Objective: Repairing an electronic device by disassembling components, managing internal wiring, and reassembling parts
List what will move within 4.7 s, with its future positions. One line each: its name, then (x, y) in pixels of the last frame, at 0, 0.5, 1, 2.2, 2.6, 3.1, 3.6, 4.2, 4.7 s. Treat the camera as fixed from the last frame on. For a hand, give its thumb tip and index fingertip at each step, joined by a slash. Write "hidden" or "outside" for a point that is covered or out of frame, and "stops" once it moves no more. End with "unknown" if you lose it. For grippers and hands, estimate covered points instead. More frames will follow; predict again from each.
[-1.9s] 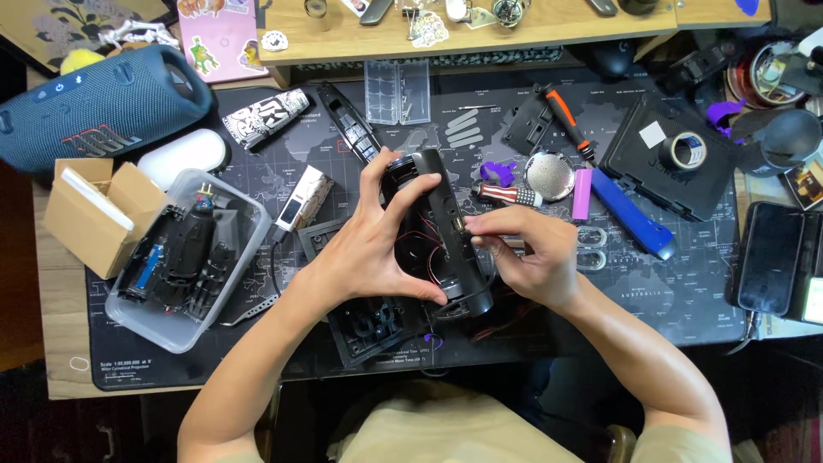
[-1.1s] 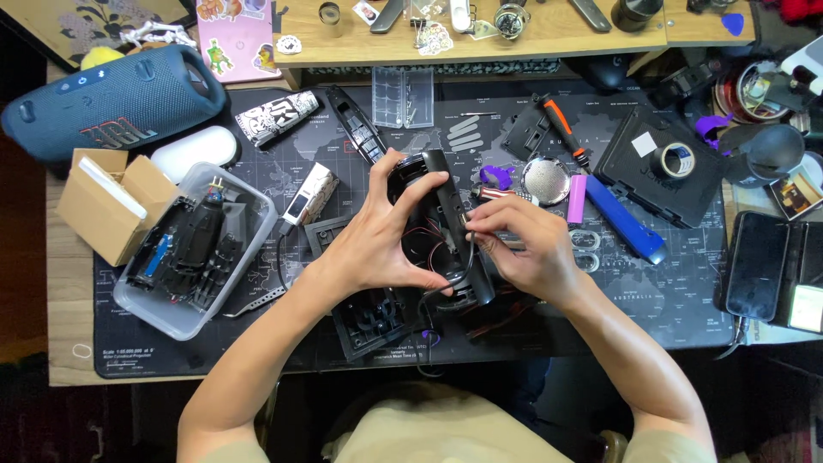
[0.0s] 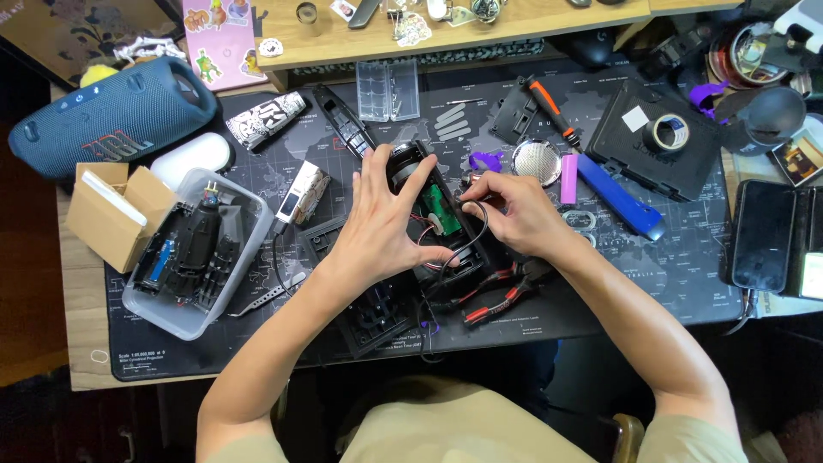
black speaker housing with green circuit board: (435, 216) (436, 219) (438, 218) (416, 209) stops
black cover panel with purple battery: (369, 304) (369, 304) (369, 304) (376, 293) (381, 287) (383, 282) (382, 283) (387, 293) (388, 295)
orange and black screwdriver: (552, 109) (552, 109) (552, 109) (552, 109) (552, 109) (548, 109) (469, 182) (378, 248) (345, 266)
left hand: (458, 267)/(431, 157) (456, 270)/(429, 159) (457, 270)/(429, 159) (359, 308)/(360, 253) (366, 280)/(373, 251) (365, 284)/(367, 251) (352, 274)/(356, 260) stops
right hand: (464, 207)/(469, 199) (464, 210)/(459, 203) (465, 208)/(456, 202) (507, 181)/(481, 178) (605, 113)/(582, 101) (546, 131)/(558, 90) (452, 197)/(471, 160) (356, 259)/(367, 233) (347, 267)/(342, 267)

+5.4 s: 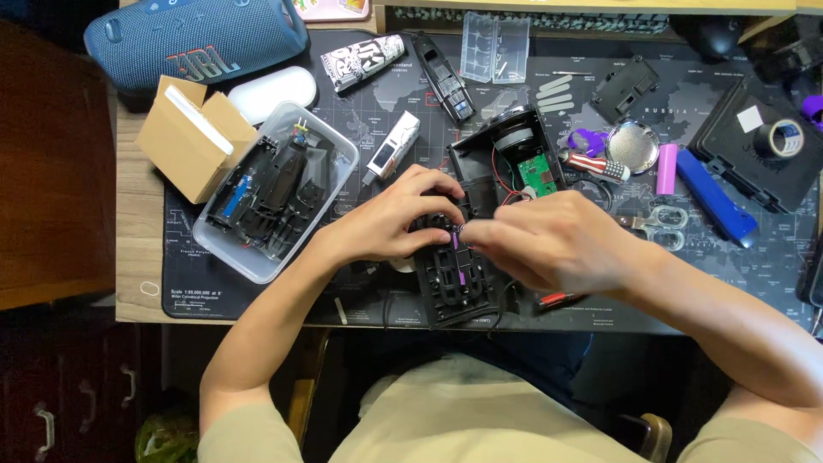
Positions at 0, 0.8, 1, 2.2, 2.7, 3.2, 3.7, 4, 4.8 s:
black cover panel with purple battery: (455, 266) (460, 266) (460, 272) (464, 278) (473, 274) (479, 273) (476, 271) (477, 273) (497, 260)
orange and black screwdriver: (462, 229) (471, 232) (481, 236) hidden (519, 220) (501, 221) (505, 223) (516, 223) (791, 105)
left hand: (451, 239)/(459, 227) (454, 228)/(465, 227) (459, 229)/(463, 226) (447, 226)/(457, 226) (465, 235)/(468, 233) (458, 230)/(462, 225) (460, 232)/(463, 226) (466, 237)/(469, 229) (505, 52)/(499, 53)
right hand: (484, 243)/(473, 238) (483, 263)/(471, 245) (479, 269)/(462, 248) (495, 265)/(463, 246) (527, 224)/(491, 198) (505, 225)/(473, 205) (510, 226)/(475, 207) (522, 225)/(485, 204) (805, 112)/(784, 63)

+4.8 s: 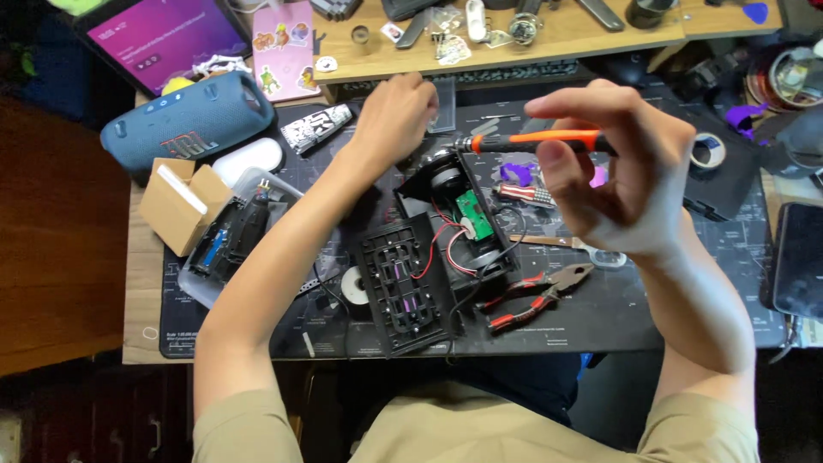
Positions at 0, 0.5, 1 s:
orange and black screwdriver: (547, 140) (440, 273) hidden
left hand: (432, 108)/(427, 109) (385, 238)/(393, 206) (425, 318)/(398, 257)
right hand: (550, 145)/(543, 109) (464, 292)/(452, 281) (428, 319)/(440, 312)

